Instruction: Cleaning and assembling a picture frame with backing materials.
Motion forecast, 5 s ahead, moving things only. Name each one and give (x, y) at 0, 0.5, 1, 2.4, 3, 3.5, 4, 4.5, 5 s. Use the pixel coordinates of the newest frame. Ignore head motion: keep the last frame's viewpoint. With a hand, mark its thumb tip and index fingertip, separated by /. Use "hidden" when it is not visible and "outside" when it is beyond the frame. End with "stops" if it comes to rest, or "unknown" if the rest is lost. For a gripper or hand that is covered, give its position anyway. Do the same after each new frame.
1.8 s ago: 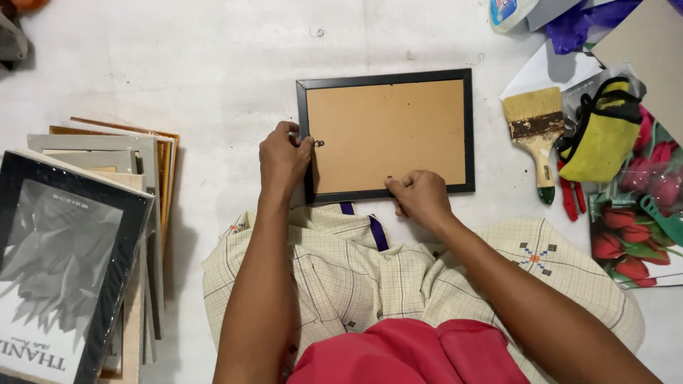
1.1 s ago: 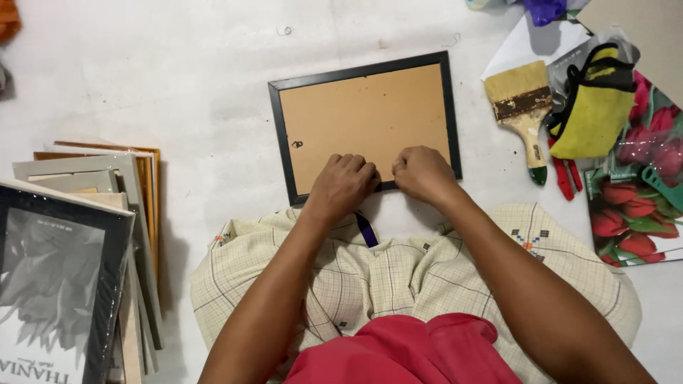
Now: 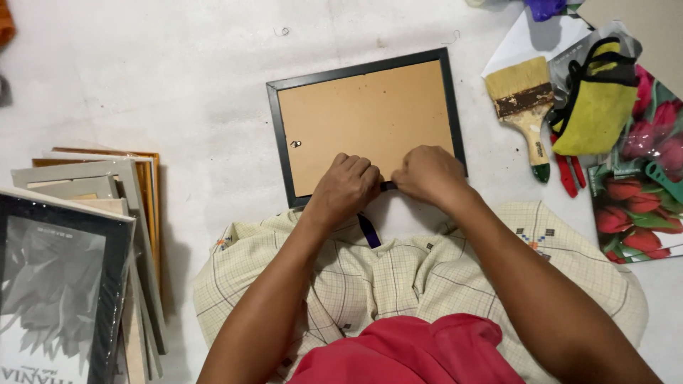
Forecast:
black picture frame: (366, 128) (368, 124) (368, 119) (372, 125) (374, 119) (370, 116) (367, 113) (365, 102) (366, 113)
brown backing board with hangers: (366, 128) (367, 125) (367, 121) (370, 127) (372, 121) (369, 117) (367, 113) (365, 105) (368, 116)
left hand: (379, 174)/(372, 176) (376, 176)/(370, 172) (301, 179)/(273, 167) (304, 148)/(297, 142) (359, 187)/(356, 126) (356, 177)/(372, 136) (353, 170)/(370, 139) (354, 169)/(371, 144) (365, 168)/(382, 148)
right hand: (397, 177)/(412, 181) (392, 182)/(401, 168) (388, 175)/(400, 166) (378, 175)/(389, 179) (380, 171)/(388, 172) (395, 175)/(412, 147) (405, 175)/(433, 119) (406, 173)/(430, 112) (402, 169)/(424, 107)

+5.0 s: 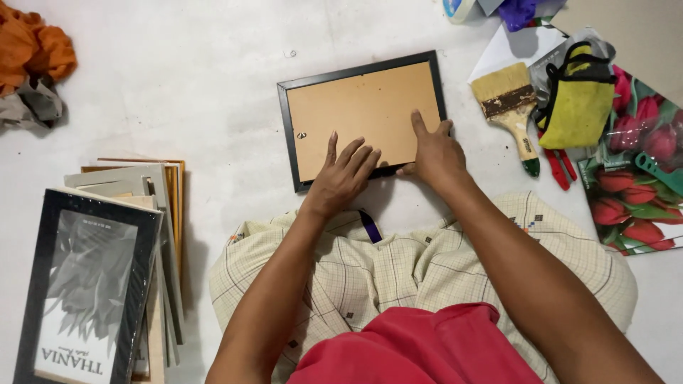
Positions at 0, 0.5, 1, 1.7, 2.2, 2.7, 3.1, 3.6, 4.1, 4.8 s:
brown backing board with hangers: (365, 122) (365, 119) (371, 122) (372, 131) (387, 121) (334, 67) (215, 83) (225, 86) stops
beige insert sheet: hidden hidden hidden hidden hidden (350, 130) (350, 130) (350, 130) (361, 125) (362, 52)
left hand: (363, 170)/(378, 150) (298, 149)/(273, 136) (300, 136)/(289, 148) (295, 138)/(287, 152) (296, 136)/(288, 151) (252, 116)/(260, 119) (210, 139)/(206, 144) (327, 141)/(275, 94) (346, 172)/(304, 103) (322, 133)/(287, 89)
right hand: (400, 171)/(418, 114) (405, 169)/(414, 117) (411, 168)/(393, 122) (429, 130)/(444, 137) (451, 116)/(451, 114) (476, 74)/(450, 88) (390, 166)/(430, 144) (382, 173)/(422, 133) (383, 173)/(414, 130) (405, 101)/(437, 51)

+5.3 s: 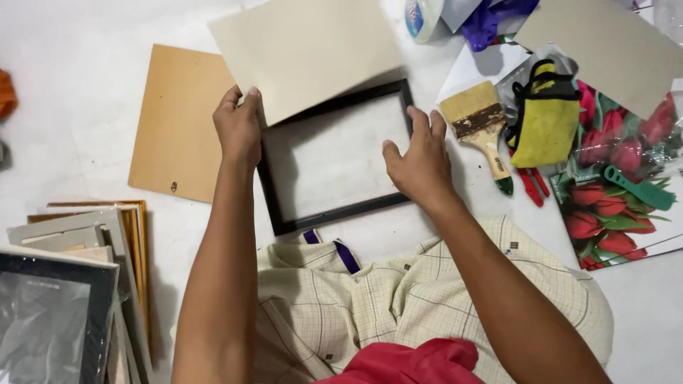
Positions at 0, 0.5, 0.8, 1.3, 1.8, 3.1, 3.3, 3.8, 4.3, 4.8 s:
wide wooden paintbrush: (480, 127) (482, 124) (487, 126) (393, 136) (396, 159) (273, 159) (374, 123) (348, 200) (299, 223) (395, 179)
left hand: (250, 91)/(249, 85) (286, 208)/(216, 176) (288, 207)/(219, 188) (287, 211)/(216, 190) (282, 209)/(217, 193) (290, 211)/(222, 190) (295, 212)/(223, 189) (293, 207)/(225, 187) (282, 194)/(226, 187) (282, 190)/(227, 184)
right hand: (386, 146)/(408, 110) (480, 150)/(495, 144) (479, 166)/(496, 154) (394, 146)/(405, 146) (411, 142)/(421, 146) (315, 173)/(296, 157) (404, 144)/(405, 127) (384, 210)/(369, 190) (334, 219)/(323, 199) (420, 171)/(417, 162)

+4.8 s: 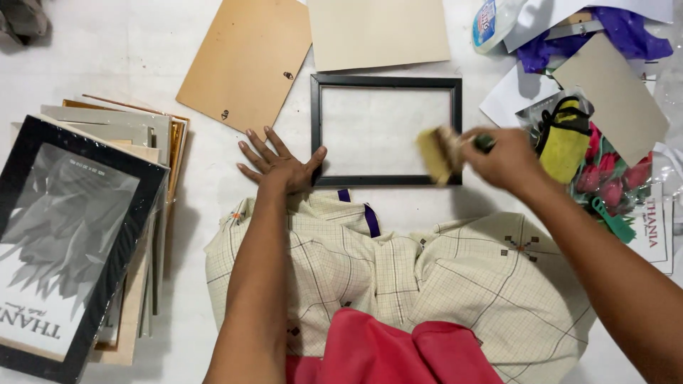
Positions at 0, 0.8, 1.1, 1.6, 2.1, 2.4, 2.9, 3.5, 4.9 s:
beige insert sheet: (379, 29) (379, 29) (379, 29) (379, 29) (379, 29) (379, 29) (379, 29) (379, 29) (391, 130)
wide wooden paintbrush: (449, 150) (352, 103) (424, 97) (447, 129) (455, 115) (366, 159) (432, 115) (481, 138) (487, 134)
left hand: (324, 147)/(267, 130) (321, 144)/(266, 129) (332, 160)/(268, 129) (333, 162)/(268, 129) (333, 163)/(268, 129) (326, 149)/(267, 129) (326, 149)/(265, 127) (326, 152)/(263, 125) (317, 145)/(260, 129)
right hand: (466, 152)/(463, 145) (367, 100)/(362, 97) (442, 85)/(441, 84) (472, 125)/(466, 117) (461, 119)/(462, 113) (383, 152)/(379, 152) (454, 110)/(449, 107) (477, 171)/(476, 167) (458, 157)/(461, 152)

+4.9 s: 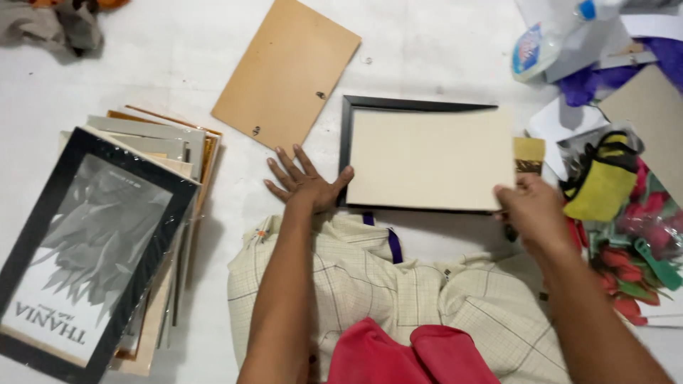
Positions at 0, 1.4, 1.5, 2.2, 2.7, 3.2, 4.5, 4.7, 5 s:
brown backing board with hangers: (286, 75) (286, 75) (286, 75) (286, 75) (286, 75) (283, 80) (435, 159) (427, 164) (423, 160)
beige insert sheet: (429, 159) (414, 155) (414, 155) (415, 157) (415, 158) (411, 161) (353, 141) (353, 141) hidden
left hand: (351, 170)/(295, 150) (357, 190)/(292, 148) (357, 189)/(292, 147) (360, 184)/(292, 149) (345, 165)/(285, 147) (292, 135)/(270, 153) (363, 176)/(355, 188) (346, 165)/(341, 174) (349, 172)/(333, 167)
right hand: (500, 192)/(503, 185) (470, 189)/(493, 163) (471, 190)/(493, 164) (469, 187)/(493, 169) (467, 180)/(493, 173) (465, 177)/(488, 169) (500, 168)/(510, 148) (491, 169)/(504, 149) (474, 174)/(493, 152)

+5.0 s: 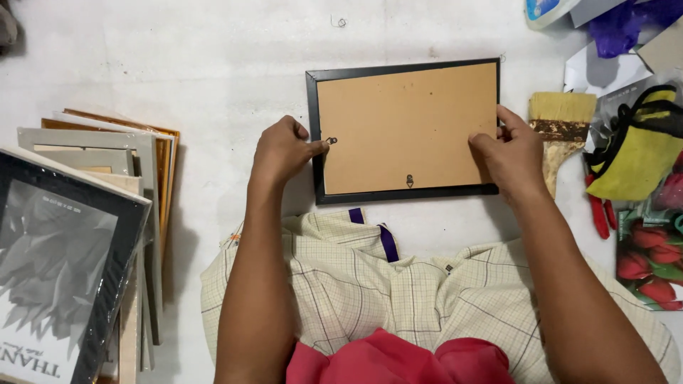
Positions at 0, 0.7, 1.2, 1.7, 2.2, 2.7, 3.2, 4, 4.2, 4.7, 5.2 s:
black picture frame: (404, 131) (401, 129) (393, 131) stops
brown backing board with hangers: (408, 129) (402, 130) (394, 131) stops
left hand: (323, 148)/(305, 144) (322, 149)/(305, 141) (318, 141)/(297, 139) (314, 133)/(293, 132) (316, 132)/(294, 132) (316, 135)/(293, 131) (332, 137)/(297, 123) (328, 139)/(293, 115) (323, 133)/(293, 122) (332, 124)/(294, 117) (330, 129)/(292, 116)
right hand: (468, 141)/(492, 111) (475, 146)/(492, 124) (475, 151)/(480, 130) (466, 148)/(474, 136) (464, 177)/(477, 165) (456, 166)/(479, 158) (465, 160)/(475, 149) (472, 157)/(466, 149) (473, 157)/(472, 142) (481, 132)/(493, 104) (439, 140)/(463, 106)

